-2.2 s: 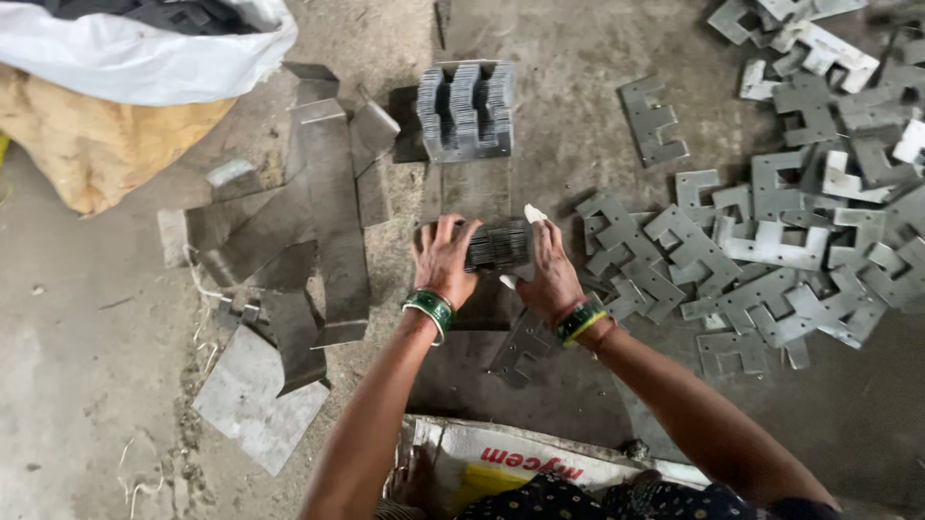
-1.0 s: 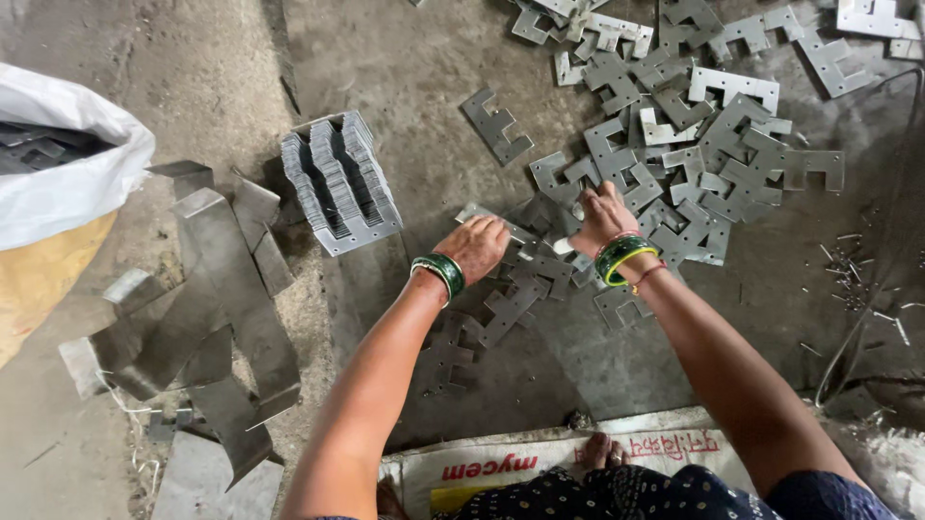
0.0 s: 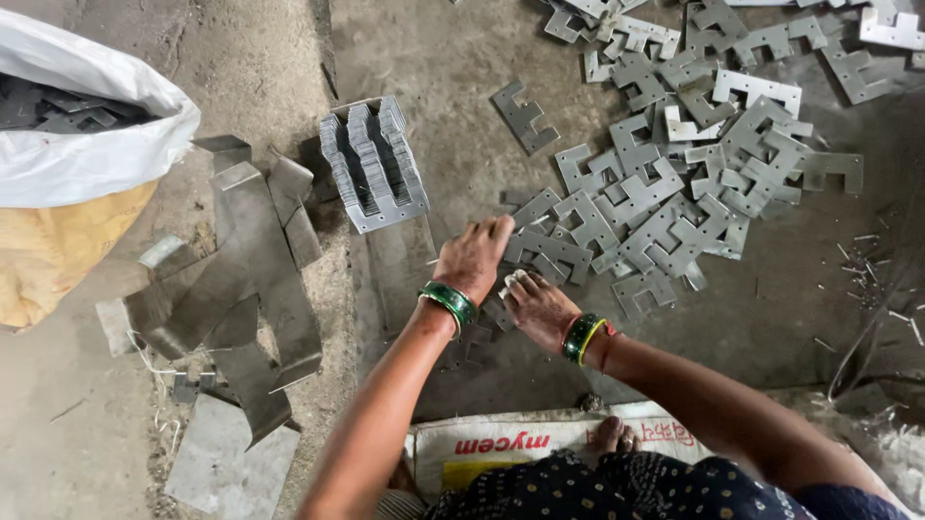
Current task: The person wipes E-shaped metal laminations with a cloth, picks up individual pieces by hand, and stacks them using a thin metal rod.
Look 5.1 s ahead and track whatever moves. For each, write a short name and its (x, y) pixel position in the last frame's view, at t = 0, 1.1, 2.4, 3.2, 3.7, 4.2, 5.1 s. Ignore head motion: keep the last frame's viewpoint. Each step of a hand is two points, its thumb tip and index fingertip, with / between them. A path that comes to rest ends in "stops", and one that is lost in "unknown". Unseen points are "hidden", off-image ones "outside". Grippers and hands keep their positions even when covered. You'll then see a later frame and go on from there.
bundle of E-shaped laminations: (484, 282) (486, 286) (477, 289) (458, 294) (450, 302) (454, 310) (445, 305)
left hand: (492, 244)/(503, 219) (500, 286)/(495, 270) (492, 287)/(483, 291) (469, 289)/(467, 281) (460, 292)/(457, 291) (428, 277)/(452, 277) (445, 292)/(434, 287)
right hand: (523, 316)/(512, 292) (550, 259)/(547, 231) (582, 225)/(592, 197) (536, 231)/(518, 202) (505, 231)/(539, 192) (513, 281)/(491, 272) (563, 288)/(568, 258)

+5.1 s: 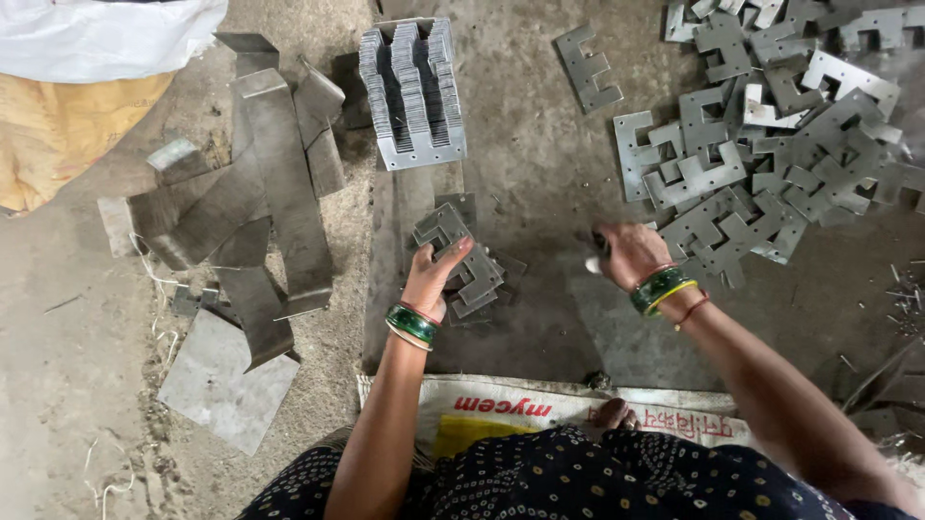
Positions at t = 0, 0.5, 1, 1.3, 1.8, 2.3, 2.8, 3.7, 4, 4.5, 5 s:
bundle of E-shaped laminations: (460, 260) (458, 263) (499, 258) (542, 264) (559, 270) (555, 261) (549, 273) (542, 295) (542, 300) (535, 286) (541, 286)
grey E-shaped metal lamination: hidden hidden hidden hidden hidden hidden hidden (685, 211) (685, 211) (650, 224) hidden
grey E-shaped metal lamination: hidden hidden hidden (671, 283) (671, 283) (671, 283) (671, 283) (671, 283) (671, 283) (671, 283) (641, 320)
left hand: (463, 246)/(450, 239) (470, 260)/(464, 240) (509, 253)/(501, 239) (545, 262)/(546, 254) (571, 262)/(566, 254) (568, 254)/(568, 251) (560, 271)/(559, 265) (556, 288)/(550, 278) (530, 260)/(539, 268) (545, 284)/(543, 271) (557, 287)/(554, 269)
right hand: (584, 263)/(594, 232) (513, 298)/(503, 283) (613, 274)/(623, 253) (668, 258)/(706, 231) (704, 249)/(726, 236) (683, 240)/(661, 215) (677, 256)/(660, 235) (665, 281)/(651, 265) (646, 293)/(634, 269) (644, 240)/(638, 207) (657, 329)/(668, 293)

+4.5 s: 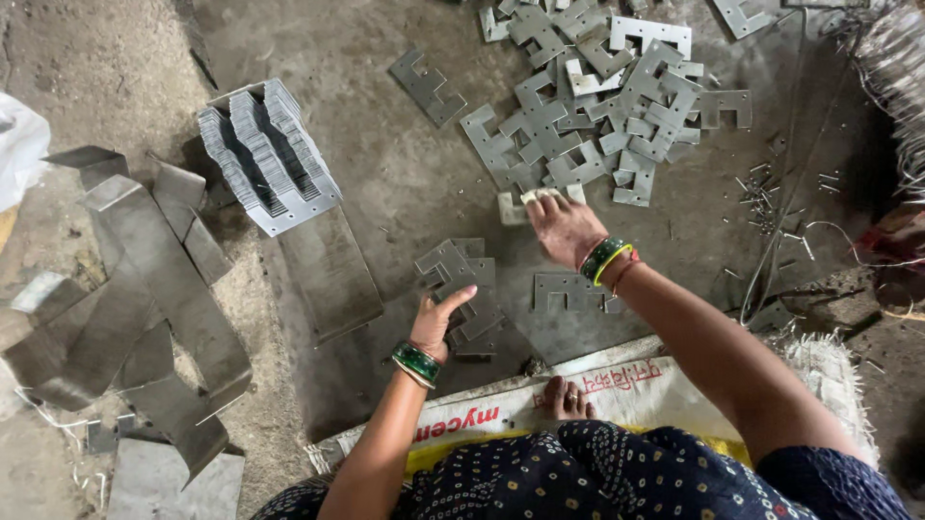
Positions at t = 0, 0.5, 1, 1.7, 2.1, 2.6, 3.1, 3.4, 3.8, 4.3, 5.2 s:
bundle of E-shaped laminations: (461, 295) (465, 294) (479, 293) (519, 286) (506, 269) (527, 284) (537, 284) (555, 288) (442, 246) (293, 210) hidden
grey E-shaped metal lamination: (574, 292) (560, 294) (547, 277) hidden hidden hidden hidden hidden hidden hidden hidden
left hand: (468, 291)/(465, 278) (479, 290)/(473, 274) (482, 290)/(484, 276) (514, 302)/(509, 253) (466, 247)/(471, 230) (477, 238)/(506, 256) (527, 292)/(521, 268) (530, 286)/(540, 268) (444, 266)/(417, 235) (314, 231)/(299, 186) (449, 92)/(415, 89)
right hand: (545, 219)/(528, 192) (583, 296)/(580, 260) (543, 288)/(554, 255) (528, 303)/(535, 267) (523, 295)/(538, 252) (539, 301)/(569, 255) (533, 302)/(562, 251) (552, 306)/(574, 256) (556, 306)/(576, 262) (555, 305)/(562, 268) (532, 148)/(551, 116)

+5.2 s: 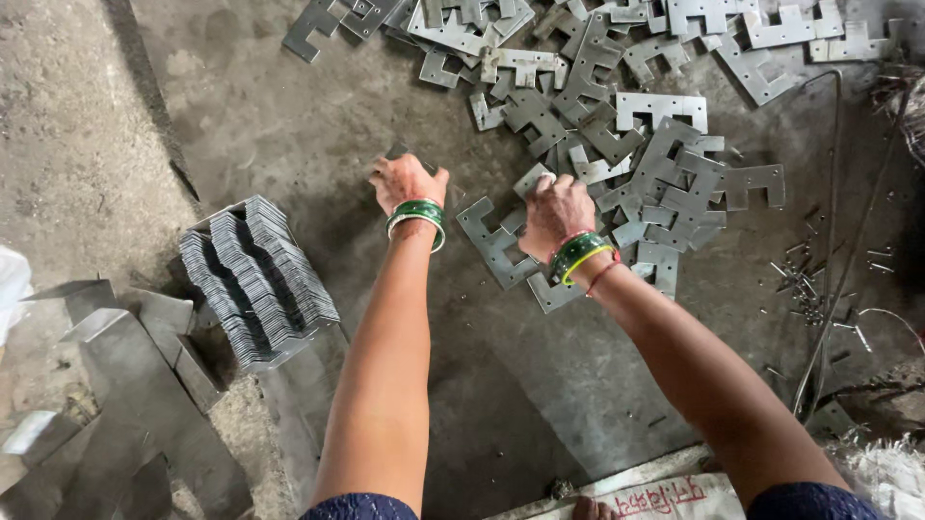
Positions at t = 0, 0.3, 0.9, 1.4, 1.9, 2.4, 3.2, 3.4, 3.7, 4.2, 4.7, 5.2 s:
bundle of E-shaped laminations: hidden hidden hidden (504, 305) (509, 339) (500, 352) (502, 356) (508, 362) (500, 375) (515, 401) (493, 379) (465, 370)
dark E-shaped metal lamination: (416, 173) (395, 204) (416, 182) hidden hidden hidden hidden hidden hidden hidden hidden hidden
grey E-shaped metal lamination: (753, 185) (753, 185) (753, 185) (753, 185) (753, 185) (753, 185) (628, 257) (515, 366) hidden hidden hidden hidden
left hand: (443, 173)/(408, 173) (416, 204)/(401, 185) (419, 193)/(423, 176) (470, 286)/(481, 267) (496, 331)/(497, 311) (512, 367)/(492, 325) (487, 345)/(504, 339) (466, 329)/(495, 321) (457, 348)/(493, 337) (477, 354)/(515, 352) (486, 401)/(494, 357) (428, 354)/(443, 343)
right hand: (535, 226)/(553, 191) (579, 186)/(586, 168) (722, 111)/(709, 92) (626, 262)/(604, 237) (608, 327)/(608, 282) (615, 343)/(618, 324) (631, 273)/(627, 255) (601, 326)/(587, 290) (606, 367)/(635, 331) (587, 394)/(570, 376) (592, 360)/(591, 324) (550, 281)/(566, 261)

